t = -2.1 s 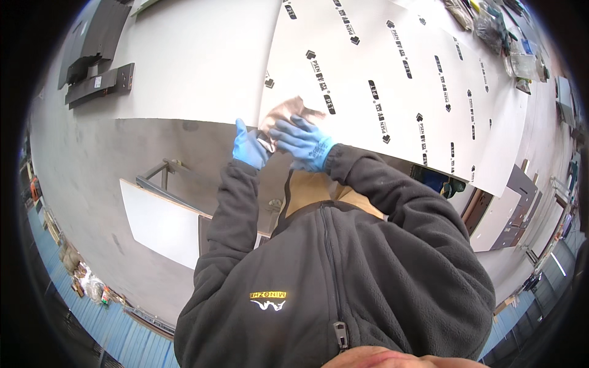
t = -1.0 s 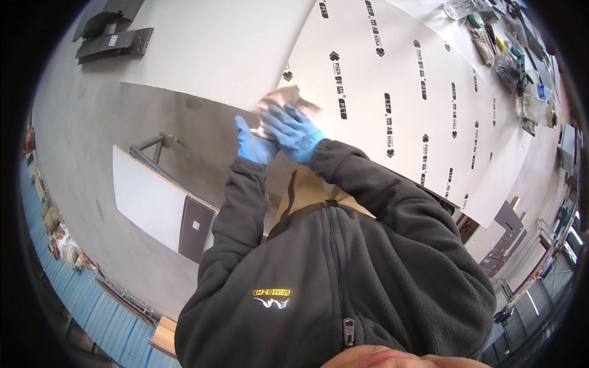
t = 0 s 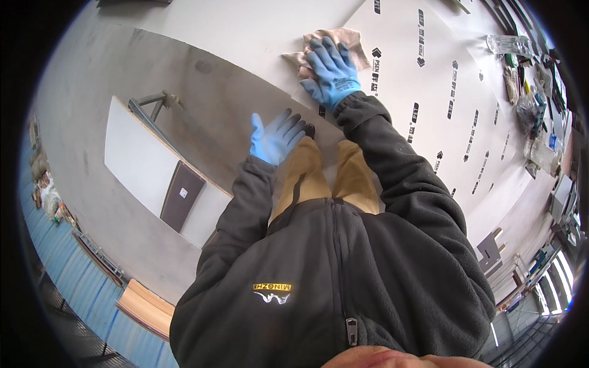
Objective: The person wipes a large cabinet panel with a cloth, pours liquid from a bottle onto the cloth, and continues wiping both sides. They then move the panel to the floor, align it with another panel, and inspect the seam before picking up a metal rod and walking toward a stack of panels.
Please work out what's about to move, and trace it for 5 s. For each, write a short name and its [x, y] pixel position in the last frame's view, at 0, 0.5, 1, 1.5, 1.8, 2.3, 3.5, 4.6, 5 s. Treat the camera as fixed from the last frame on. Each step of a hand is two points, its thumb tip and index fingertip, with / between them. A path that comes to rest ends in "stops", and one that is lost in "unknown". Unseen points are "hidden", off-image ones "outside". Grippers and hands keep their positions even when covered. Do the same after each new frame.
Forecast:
pinkish wiping cloth: [327, 51] [402, 153] [471, 210] [490, 208] stops
large beige cabinet panel with printed film on one side: [433, 97] [433, 97] [450, 141] [479, 139] [459, 124] [484, 145] [476, 102] [499, 153] [455, 221]
left hand: [252, 115]/[290, 111] [271, 95]/[294, 104] [276, 84]/[297, 93] [346, 128]/[343, 137] [354, 131]/[355, 136] [416, 156]/[411, 161] [234, 15]/outside [279, 108]/[296, 103] [304, 106]/[318, 106]
right hand: [306, 79]/[311, 53] [384, 172]/[391, 153] [466, 210]/[478, 209] [481, 100]/[491, 92] [476, 90]/[483, 89] [435, 205]/[455, 171] [543, 169]/[563, 155] [525, 84]/[533, 98] [526, 235]/[517, 228]

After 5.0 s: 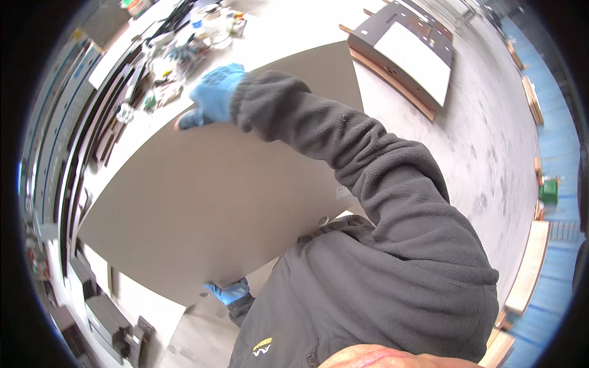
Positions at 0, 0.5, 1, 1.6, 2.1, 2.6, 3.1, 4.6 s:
large beige cabinet panel with printed film on one side: [225, 193] [358, 118] [423, 95] [470, 111] [489, 123] [503, 111] [498, 85] [443, 48]
left hand: [205, 280]/[212, 266] [259, 166]/[271, 165] [369, 95]/[372, 103] [444, 86]/[440, 94] [476, 107]/[470, 109] [489, 95]/[486, 99] [490, 79]/[488, 84] [453, 59]/[452, 60]
right hand: [180, 130]/[208, 109] [408, 71]/[414, 79] [459, 86]/[463, 95] [501, 142]/[500, 150] [514, 151]/[512, 154] [523, 135]/[522, 138] [514, 93]/[514, 96] [432, 31]/[430, 30]

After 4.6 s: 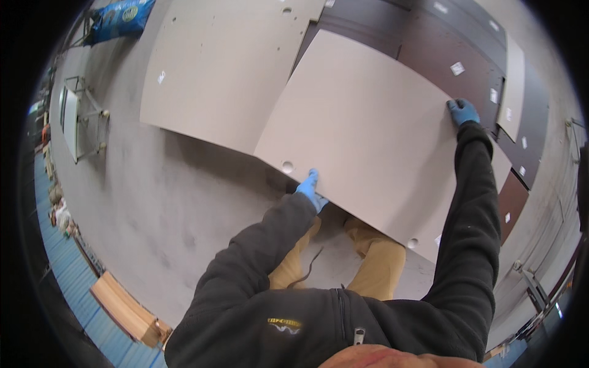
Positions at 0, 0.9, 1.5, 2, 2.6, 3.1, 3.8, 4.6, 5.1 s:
large beige cabinet panel with printed film on one side: [377, 138] [364, 131] [370, 131] [369, 131] [346, 134] [355, 128] [372, 128] [374, 127] [378, 121]
left hand: [313, 170]/[323, 173] [322, 163]/[330, 169] [285, 174]/[291, 143] [272, 167]/[283, 144] [265, 158]/[260, 141] [271, 162]/[268, 143] stops
right hand: [449, 101]/[455, 101] [428, 85]/[432, 84] [450, 172]/[461, 166] [426, 206]/[441, 211] [352, 165]/[359, 144] [312, 181]/[310, 157] [414, 217]/[424, 198] [416, 213]/[426, 196] [417, 210]/[426, 195]

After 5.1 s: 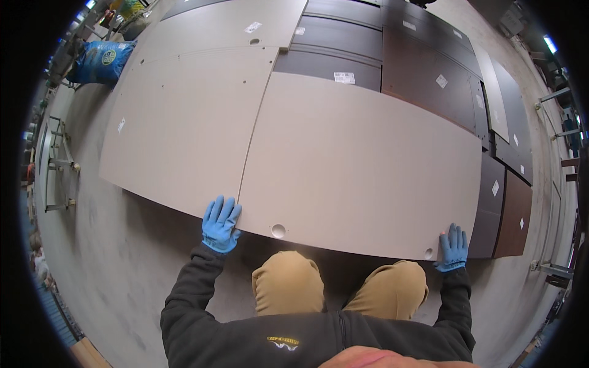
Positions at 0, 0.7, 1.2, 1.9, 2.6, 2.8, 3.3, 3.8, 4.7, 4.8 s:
large beige cabinet panel with printed film on one side: [368, 166] [368, 166] [368, 166] [357, 175] [358, 177] [357, 178] [365, 165] [365, 166] [357, 172] [362, 182]
right hand: [436, 255]/[444, 233] [437, 259]/[443, 234] [438, 250]/[445, 232] [433, 257]/[448, 228] [433, 259]/[452, 228] [432, 259]/[452, 227] [459, 220]/[476, 210] [464, 203]/[477, 204] [441, 236]/[459, 221] [440, 253]/[461, 235]

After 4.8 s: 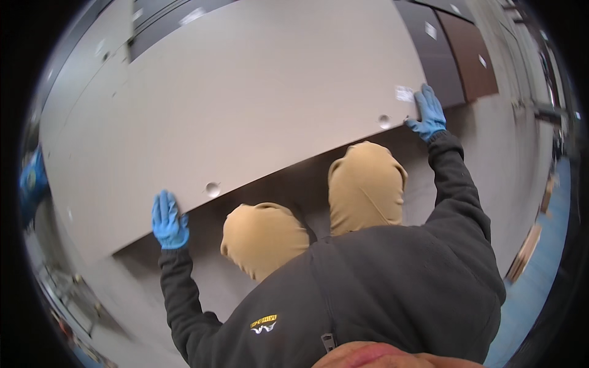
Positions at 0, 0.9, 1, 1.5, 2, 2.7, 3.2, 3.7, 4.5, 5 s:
large beige cabinet panel with printed film on one side: [276, 92] [282, 97] [284, 97] [287, 100] [283, 84] [283, 82] [280, 87] [281, 102] [275, 85] [264, 78]
left hand: [183, 211]/[170, 194] [180, 213]/[166, 195] [180, 213]/[166, 195] [179, 213]/[165, 195] [178, 213]/[163, 193] [172, 209]/[157, 191] [172, 209]/[158, 193] [173, 214]/[167, 191] stops
right hand: [406, 119]/[418, 91] [423, 119]/[422, 100] [423, 119]/[423, 99] [424, 117]/[426, 94] [417, 116]/[429, 93] [415, 112]/[427, 91] [415, 113]/[425, 94] [423, 106]/[428, 88] [429, 109]/[430, 91] [431, 109]/[434, 86]

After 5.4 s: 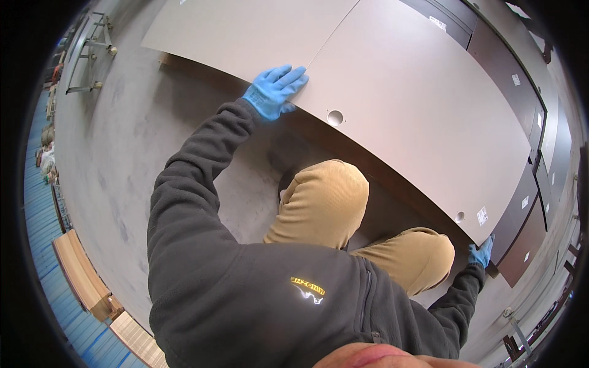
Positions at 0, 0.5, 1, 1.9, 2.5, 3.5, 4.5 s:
large beige cabinet panel with printed film on one side: [423, 110] [429, 112] [433, 111] [446, 114] [443, 109] stops
right hand: [473, 246]/[491, 234] [470, 244]/[488, 234] [478, 244]/[488, 236] [396, 26]/[409, 23] [425, 105]/[432, 90] [425, 103]/[430, 88] [475, 131]/[483, 122]

